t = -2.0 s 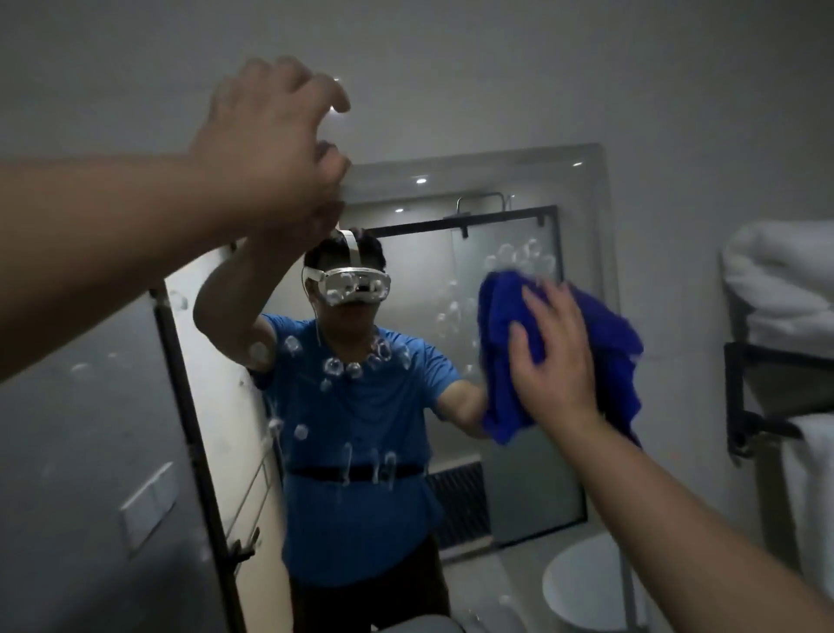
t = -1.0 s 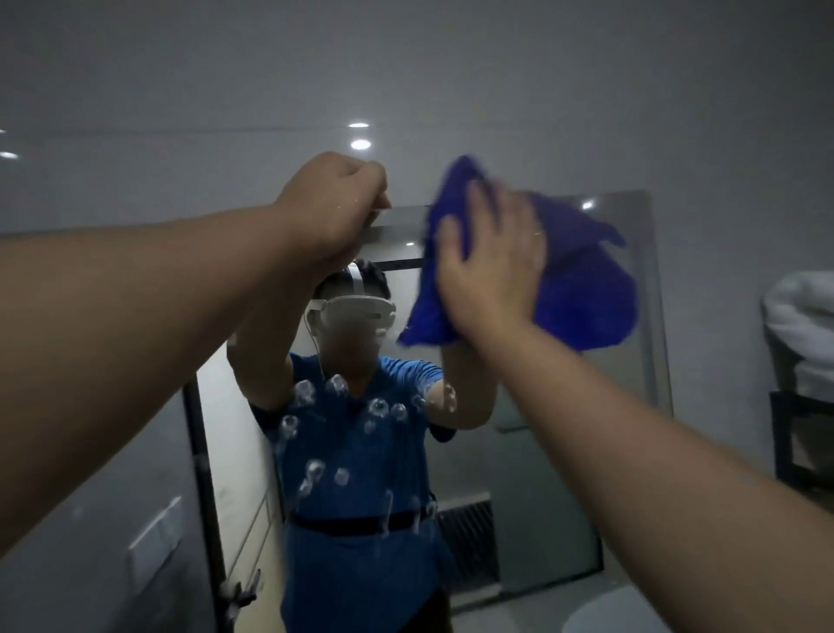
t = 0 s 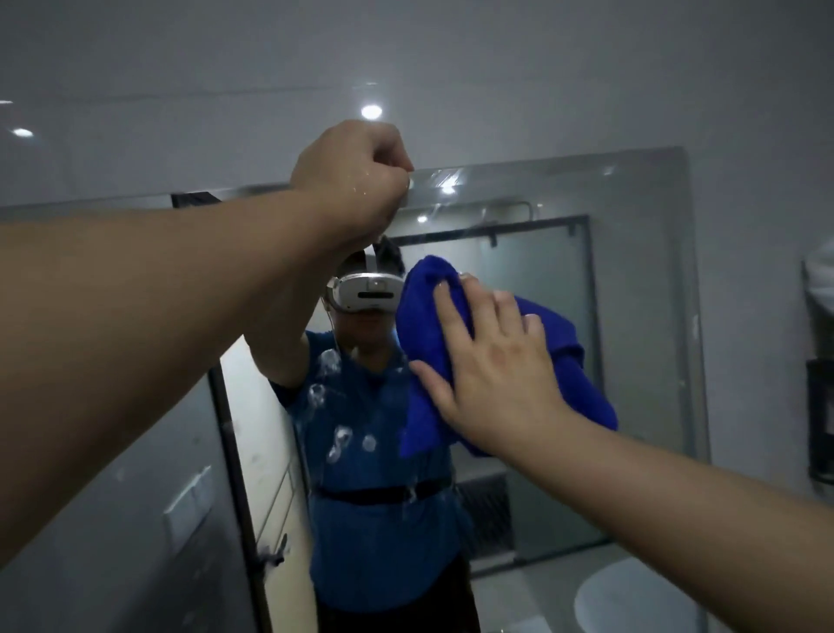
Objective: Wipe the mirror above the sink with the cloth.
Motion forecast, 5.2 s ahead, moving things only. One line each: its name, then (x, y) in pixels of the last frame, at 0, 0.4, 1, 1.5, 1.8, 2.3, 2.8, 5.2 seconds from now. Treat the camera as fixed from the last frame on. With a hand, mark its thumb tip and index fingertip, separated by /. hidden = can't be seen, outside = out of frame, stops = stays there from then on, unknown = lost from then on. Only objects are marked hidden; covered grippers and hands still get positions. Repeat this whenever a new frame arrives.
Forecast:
blue cloth: (489, 352) (484, 301) (528, 418) (462, 375) (437, 460) (474, 354) (649, 298) (594, 468)
left hand: (402, 180)/(409, 177) (404, 183)/(411, 176) (396, 180)/(409, 170) (396, 182)/(410, 169) (397, 179)/(411, 170) (404, 178)/(415, 174) (406, 176)/(414, 174) (422, 182)/(403, 178)
right hand: (417, 356)/(449, 279) (423, 261)/(465, 209) (488, 395)/(488, 361) (409, 341)/(413, 288) (391, 464)/(377, 414) (421, 324)/(425, 281) (622, 263)/(635, 235) (546, 490)/(538, 423)

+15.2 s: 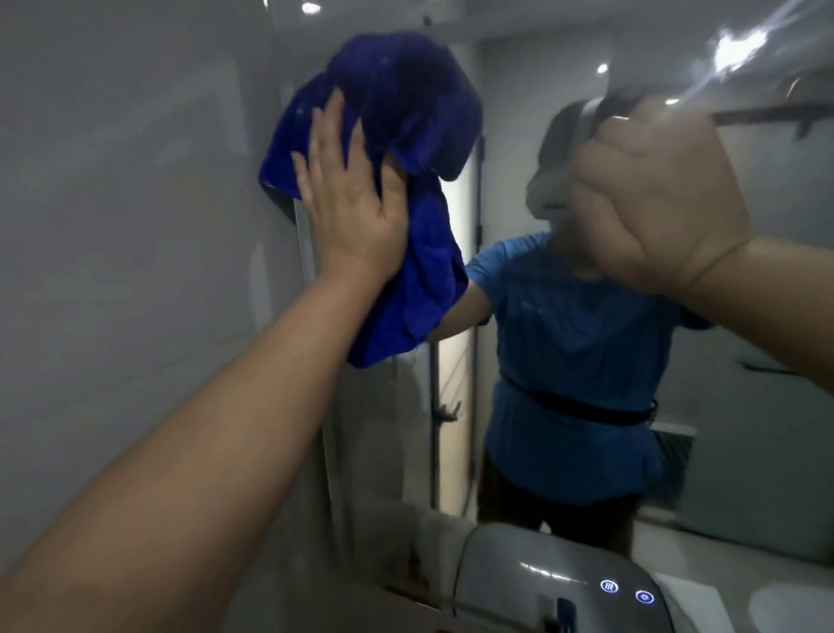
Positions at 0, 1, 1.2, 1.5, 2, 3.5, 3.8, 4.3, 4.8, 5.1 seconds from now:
blue cloth: hidden (404, 74) (403, 87) (379, 113) (428, 91) outside outside outside outside outside

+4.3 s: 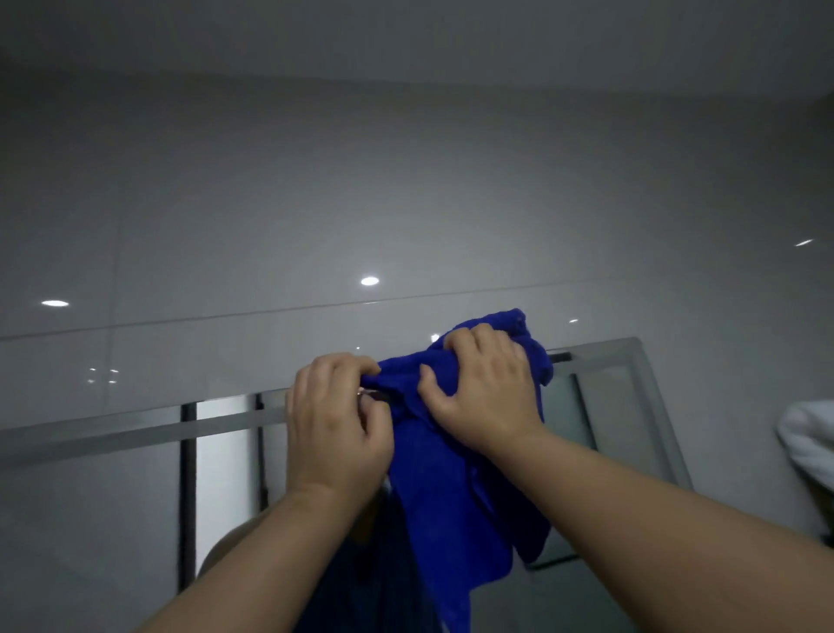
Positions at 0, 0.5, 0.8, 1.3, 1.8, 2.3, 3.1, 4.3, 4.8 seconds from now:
blue cloth: (463, 437) (534, 420) (474, 457) (611, 387) (690, 612) outside (671, 540) outside (673, 486)
left hand: (367, 408)/(376, 379) (391, 406)/(383, 377) (379, 411)/(372, 394) (402, 418)/(398, 380) (509, 551)/(509, 476) (510, 544)/(505, 467) (514, 552)/(509, 473) stops
right hand: (433, 366)/(456, 355) (488, 353)/(506, 352) (429, 389)/(436, 354) (625, 337)/(653, 338) (710, 538)/(725, 540) outside (687, 476)/(692, 469) (735, 632)/outside (663, 404)/(663, 409)

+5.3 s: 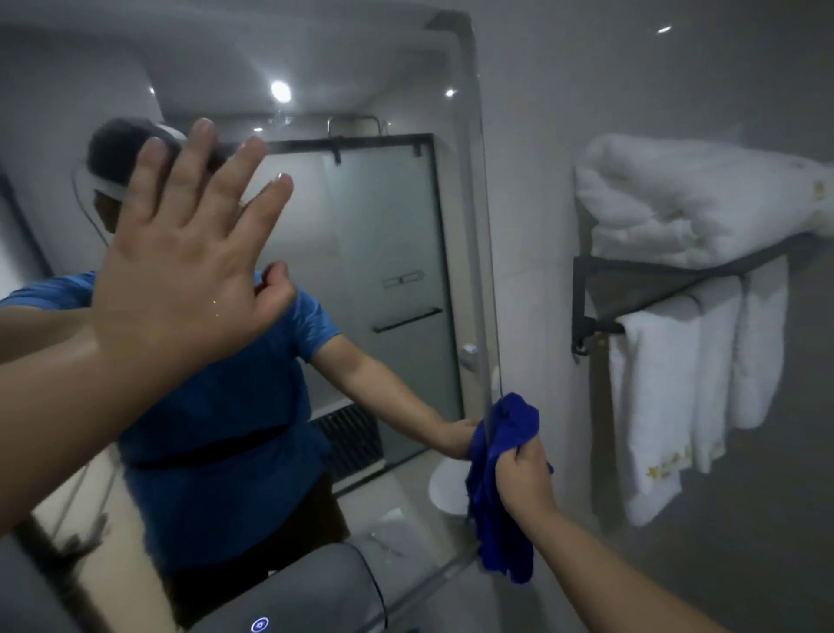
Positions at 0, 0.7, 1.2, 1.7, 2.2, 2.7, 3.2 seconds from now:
blue cloth: (504, 483) (466, 180) (415, 459) (388, 545) (210, 305) outside outside
left hand: (281, 253)/(271, 162) (283, 255)/(277, 167) (278, 254)/(268, 166) (274, 259)/(273, 165) (218, 320)/(111, 226) outside outside
right hand: (512, 449)/(502, 452) (454, 85)/(494, 75) (370, 457)/(378, 430) (381, 531)/(382, 531) (190, 259)/(172, 257) outside outside

